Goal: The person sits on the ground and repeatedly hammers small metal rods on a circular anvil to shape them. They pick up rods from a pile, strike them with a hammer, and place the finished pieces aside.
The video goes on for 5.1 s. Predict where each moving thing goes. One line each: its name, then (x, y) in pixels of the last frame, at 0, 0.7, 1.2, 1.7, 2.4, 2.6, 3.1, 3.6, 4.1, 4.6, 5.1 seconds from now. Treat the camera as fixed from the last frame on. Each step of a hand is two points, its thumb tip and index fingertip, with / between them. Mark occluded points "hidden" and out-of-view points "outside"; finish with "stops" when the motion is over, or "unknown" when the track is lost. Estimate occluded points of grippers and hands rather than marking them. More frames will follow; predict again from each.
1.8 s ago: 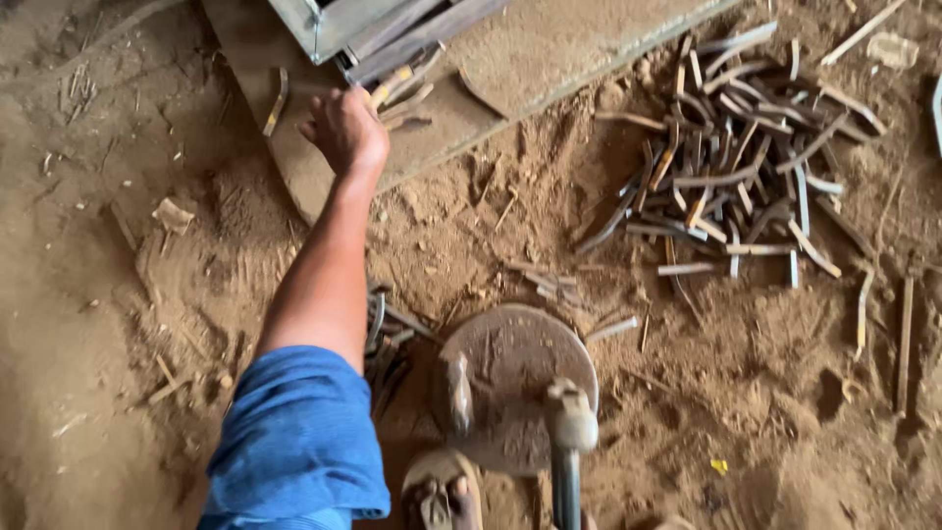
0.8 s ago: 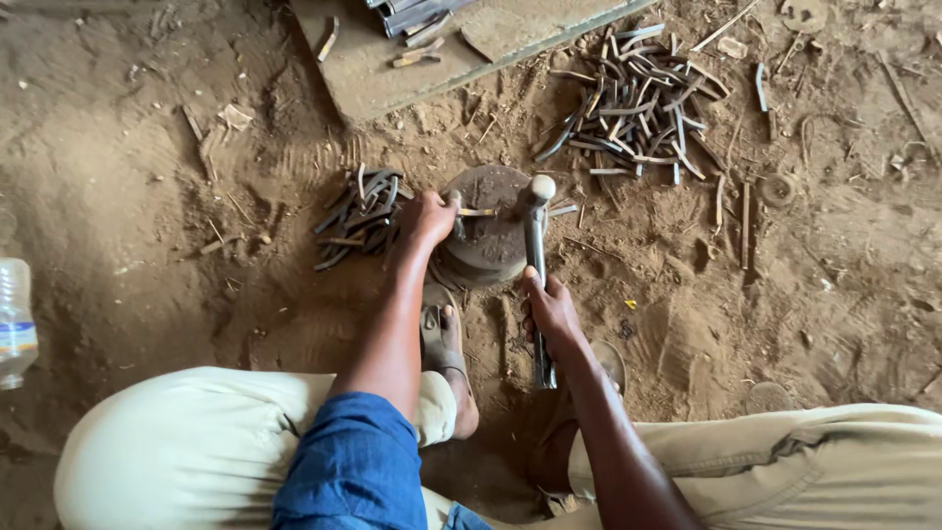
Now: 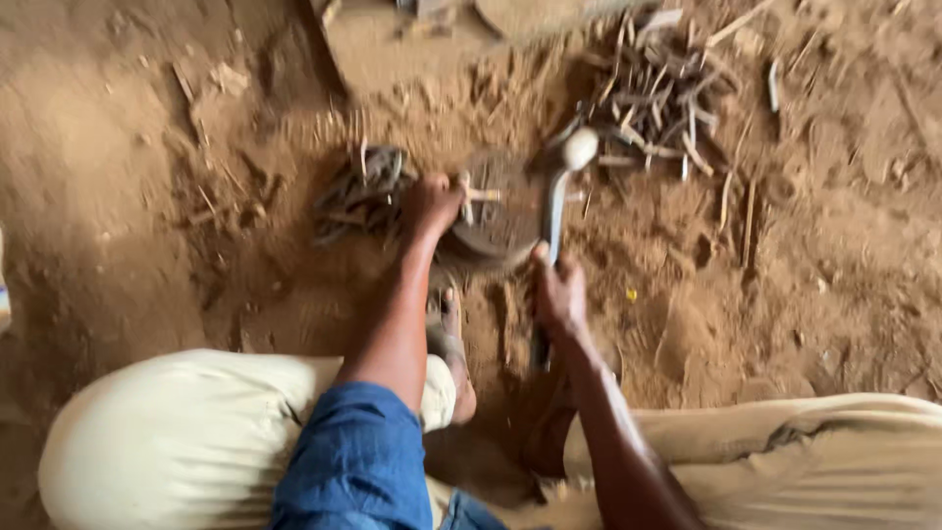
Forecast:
metal-handled hammer: (553, 236) (569, 227) (524, 259) (515, 256) (544, 253) (554, 247) (558, 244) (535, 262) (533, 275) (611, 255) (552, 272)
short curved metal rod: (477, 194) (476, 194) (473, 194) (474, 194) (473, 197) (484, 220) (491, 231) (494, 228) (494, 234) (502, 232) (501, 237)
left hand: (469, 172)/(449, 196) (467, 171)/(451, 197) (471, 172)/(450, 183) (468, 175)/(450, 197) (467, 187)/(458, 219) (490, 217)/(479, 232) (490, 240)/(498, 265) (494, 231)/(494, 243) (496, 235)/(495, 258) (502, 238)/(500, 264) (500, 235)/(514, 255)
right hand: (542, 247)/(537, 264) (557, 249)/(546, 260) (518, 271)/(516, 277) (523, 261)/(519, 279) (540, 256)/(526, 273) (549, 248)/(538, 267) (550, 255)/(544, 264) (526, 276)/(529, 283) (537, 279)/(544, 286) (585, 269)/(574, 278) (544, 274)/(544, 295)

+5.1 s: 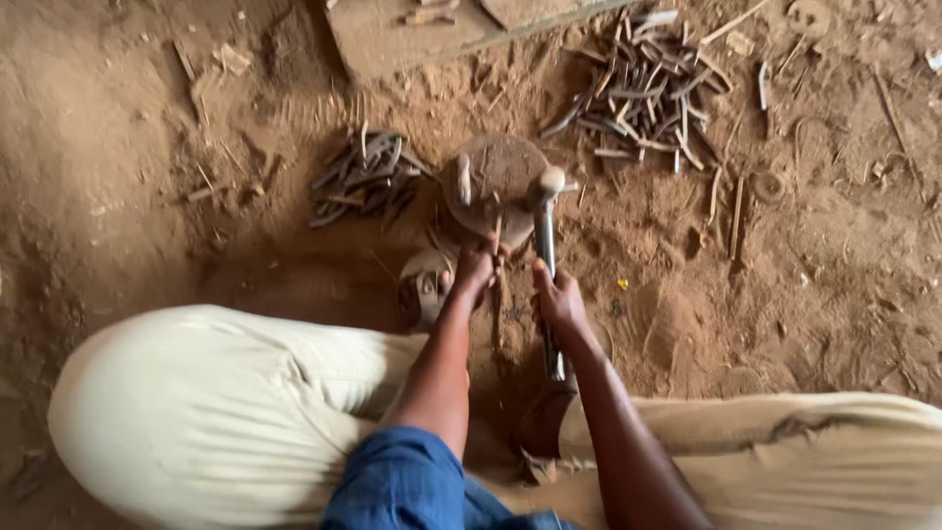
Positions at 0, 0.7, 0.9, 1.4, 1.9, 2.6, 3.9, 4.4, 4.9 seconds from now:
metal-handled hammer: (546, 261) (548, 262) (548, 258) (582, 217) (562, 244) (572, 223) (554, 246) (545, 250) (545, 253)
short curved metal rod: (497, 227) (489, 229) (490, 226) (503, 215) (491, 215) (497, 216) (500, 217) (501, 221) (474, 205)
left hand: (496, 224)/(509, 245) (491, 225)/(506, 244) (489, 228)/(502, 252) (501, 227)/(503, 254) (488, 219)/(504, 249) (494, 222)/(509, 249) (500, 225)/(509, 250) (501, 227)/(507, 257) (476, 200)/(475, 225)
right hand: (538, 262)/(538, 284) (540, 264)/(540, 285) (541, 263)/(540, 284) (559, 247)/(556, 257) (553, 252)/(550, 275) (547, 248)/(547, 257) (538, 256)/(542, 262) (535, 258)/(540, 261) (531, 265)/(540, 272)

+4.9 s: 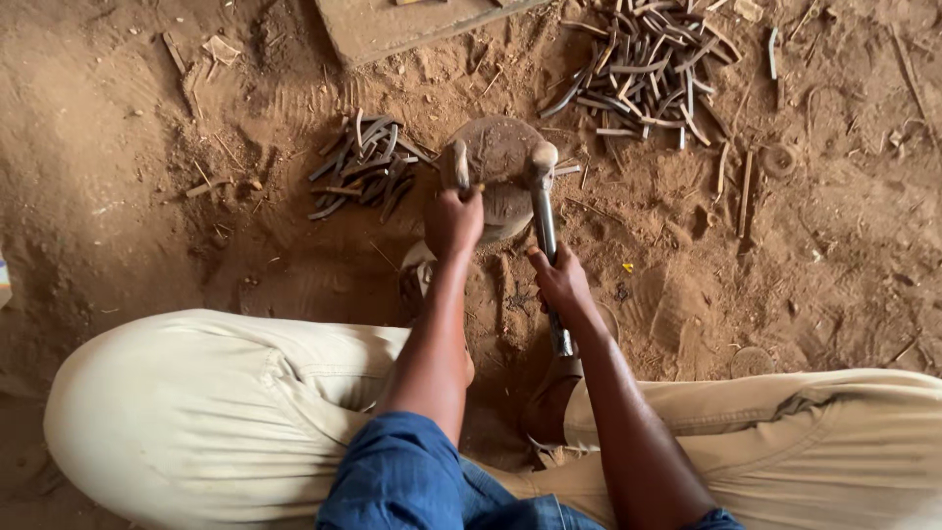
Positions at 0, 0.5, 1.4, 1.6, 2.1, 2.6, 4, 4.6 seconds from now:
metal-handled hammer: (548, 237) (574, 200) (579, 177) (545, 212) (540, 240) (538, 240) (530, 242) (529, 242)
short curved metal rod: (474, 190) (470, 166) stops
left hand: (475, 185)/(476, 210) (455, 150)/(443, 168) (453, 151)/(441, 166) (452, 151)/(439, 166) (444, 154)/(439, 180) (442, 149)/(439, 181) (447, 159)/(441, 169) (440, 155)/(437, 179)
right hand: (533, 250)/(543, 256) (557, 222)/(556, 224) (552, 217)/(562, 210) (518, 233)/(531, 227) (525, 254)/(530, 256) (521, 253)/(527, 255) (513, 254)/(524, 257) (512, 254)/(523, 257)

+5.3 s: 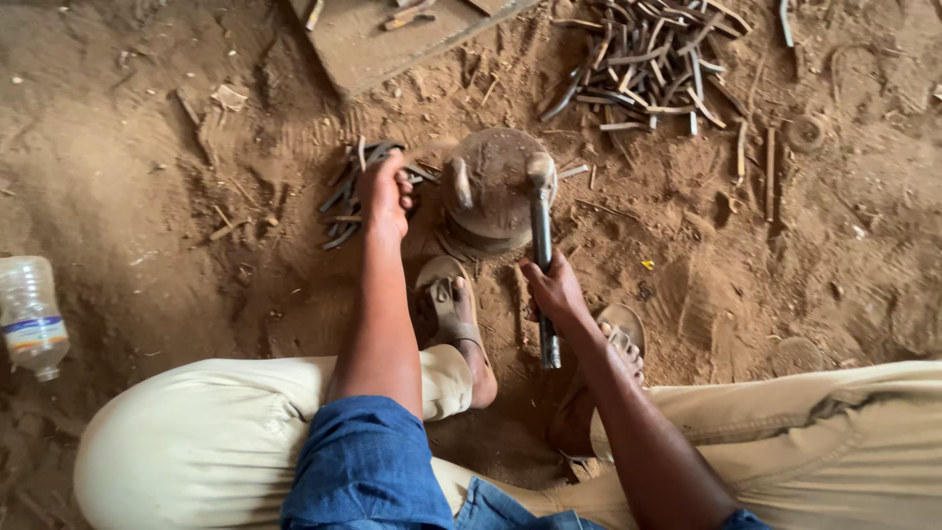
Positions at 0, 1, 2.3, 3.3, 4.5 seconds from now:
metal-handled hammer: (542, 250) (532, 282) (521, 265) (529, 226) (539, 211)
short curved metal rod: (409, 15) (409, 15) (445, 152) (468, 183) (468, 186)
left hand: (398, 148)/(401, 162) (391, 106)/(371, 93) (423, 156)/(425, 162) (453, 177)/(444, 188) (454, 181)/(446, 189)
right hand: (522, 262)/(536, 263) (516, 295)/(526, 296) (498, 275)/(505, 278) (519, 245)/(520, 236) (517, 249)/(519, 241)

